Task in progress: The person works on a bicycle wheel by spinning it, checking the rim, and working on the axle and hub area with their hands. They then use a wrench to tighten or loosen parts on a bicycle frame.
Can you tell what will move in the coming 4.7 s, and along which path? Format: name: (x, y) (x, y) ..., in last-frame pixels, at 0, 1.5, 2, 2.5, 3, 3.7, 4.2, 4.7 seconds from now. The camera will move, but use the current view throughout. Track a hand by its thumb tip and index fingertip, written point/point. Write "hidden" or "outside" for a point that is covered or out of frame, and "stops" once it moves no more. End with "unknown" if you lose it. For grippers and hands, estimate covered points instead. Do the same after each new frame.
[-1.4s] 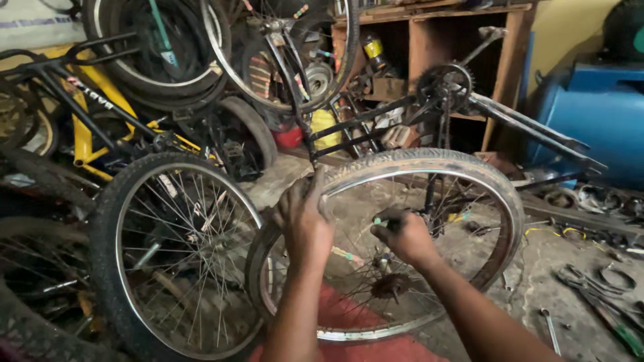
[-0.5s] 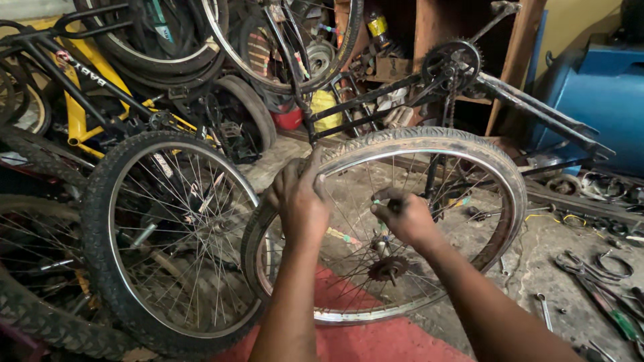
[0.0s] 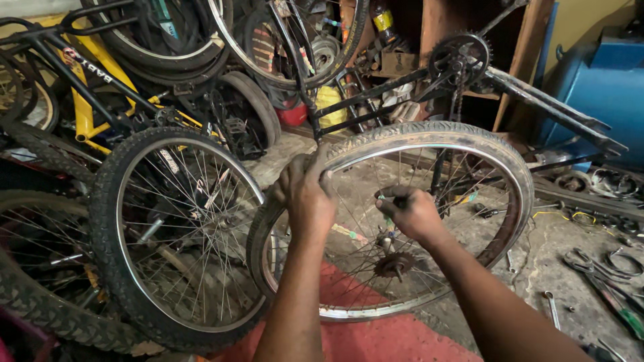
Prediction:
left hand: (326, 179)/(323, 145) (325, 176)/(323, 143) (324, 178)/(322, 144) (326, 176)/(319, 146) (326, 177)/(323, 147) (324, 168)/(317, 140) (335, 171)/(330, 141) (333, 168)/(329, 141)
right hand: (378, 204)/(383, 196) (384, 208)/(384, 198) (382, 206)/(385, 200) (378, 210)/(387, 199) (381, 201)/(387, 200) (408, 196)/(403, 194) (389, 208)/(393, 203) (394, 205)/(394, 205)

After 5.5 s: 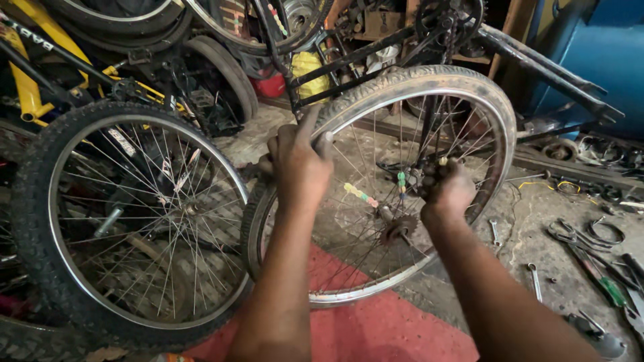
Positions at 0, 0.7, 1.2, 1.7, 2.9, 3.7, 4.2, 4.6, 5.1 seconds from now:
bicycle wheel with worn tan-sided tire and rusty sprocket: (381, 192) (393, 192) (392, 192) (394, 191) (392, 191) (385, 190) (381, 193) (385, 192) (377, 193)
left hand: (328, 139)/(315, 106) (333, 143)/(321, 111) (336, 143)/(324, 109) (338, 142)/(328, 107) (339, 140)/(327, 106) (331, 141)/(321, 110) (331, 141)/(319, 110) (333, 143)/(322, 111) (326, 143)/(317, 113)
right hand: (451, 157)/(446, 161) (365, 194)/(367, 184) (359, 197)/(361, 180) (358, 196)/(361, 181) (373, 192)/(370, 184) (363, 195)/(367, 187) (379, 198)/(378, 195) (373, 200)/(371, 194) (366, 195)/(368, 188)

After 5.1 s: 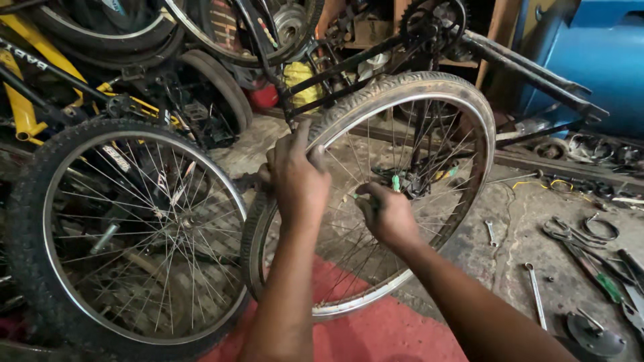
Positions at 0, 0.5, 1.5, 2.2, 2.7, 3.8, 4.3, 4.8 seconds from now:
left hand: (318, 151)/(307, 121) (318, 149)/(303, 118) (356, 198)/(362, 196) (352, 197)/(358, 205) (353, 198)/(357, 198) (355, 208)/(355, 204) stops
right hand: (360, 201)/(361, 194) (377, 203)/(377, 191) (365, 216)/(367, 206) (359, 211)/(361, 209) (359, 206)/(361, 206) (361, 217)/(364, 216) (361, 215)/(369, 212) (369, 214)/(367, 212)

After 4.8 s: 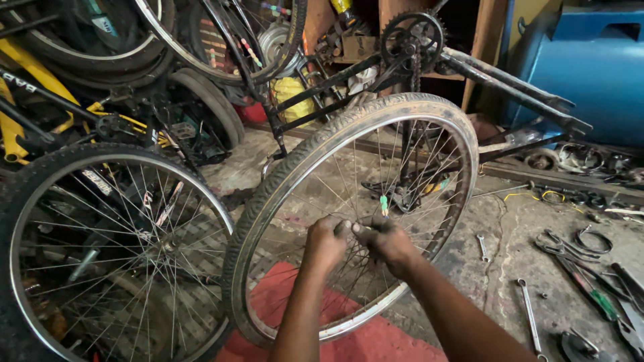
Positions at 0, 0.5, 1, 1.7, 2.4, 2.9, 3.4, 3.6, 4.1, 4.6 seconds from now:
bicycle wheel with worn tan-sided tire and rusty sprocket: (351, 221) (355, 222) (365, 216) (360, 215) (349, 218) (366, 212) (353, 217) stops
left hand: (347, 223)/(346, 223) (352, 228)/(347, 221) (349, 232)/(347, 231) (353, 212)/(348, 204) (319, 135)/(292, 114) (336, 154)/(314, 129) (367, 208)/(361, 209) (359, 203)/(356, 198) (357, 201)/(357, 194) (351, 198)/(355, 201)
right hand: (361, 232)/(359, 230) (360, 226)/(361, 238) (360, 223)/(362, 237) (362, 223)/(359, 231) (404, 198)/(399, 202) (376, 216)/(378, 218) (364, 228)/(362, 226) (361, 230)/(358, 228) stops

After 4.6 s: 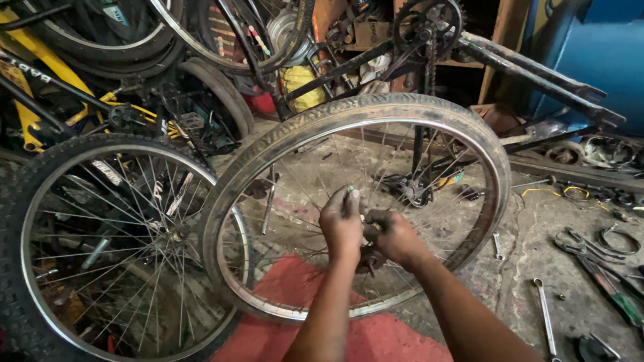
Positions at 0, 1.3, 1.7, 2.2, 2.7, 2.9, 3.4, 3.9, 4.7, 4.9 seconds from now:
bicycle wheel with worn tan-sided tire and rusty sprocket: (357, 212) (360, 211) (358, 211) (364, 209) (357, 208) (369, 206) (374, 194) (379, 192) (383, 198) (381, 198)
left hand: (355, 192)/(359, 195) (361, 203)/(361, 196) (359, 200)/(360, 199) (357, 196)/(356, 199) (391, 195)/(385, 186) (378, 141)/(362, 123) (387, 119)/(377, 78) (400, 111)/(386, 67) (392, 125)/(375, 76) (390, 126)/(370, 75)
right hand: (363, 229)/(360, 227) (363, 225)/(360, 226) (366, 227)/(363, 226) (371, 220)/(367, 220) (402, 186)/(389, 191) (476, 161)/(470, 166) (613, 234)/(585, 235) (504, 195)/(500, 205) (396, 203)/(398, 204) (398, 194)/(397, 188)

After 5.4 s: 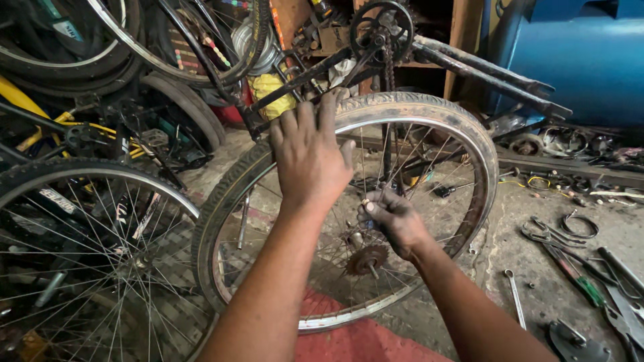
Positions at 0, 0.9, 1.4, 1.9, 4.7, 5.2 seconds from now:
left hand: (351, 143)/(325, 92) (344, 144)/(318, 95) (341, 144)/(312, 95) (343, 147)/(314, 100) unknown
right hand: (369, 205)/(365, 198) (372, 223)/(373, 213) (362, 227)/(368, 221) (363, 216)/(362, 207) outside outside

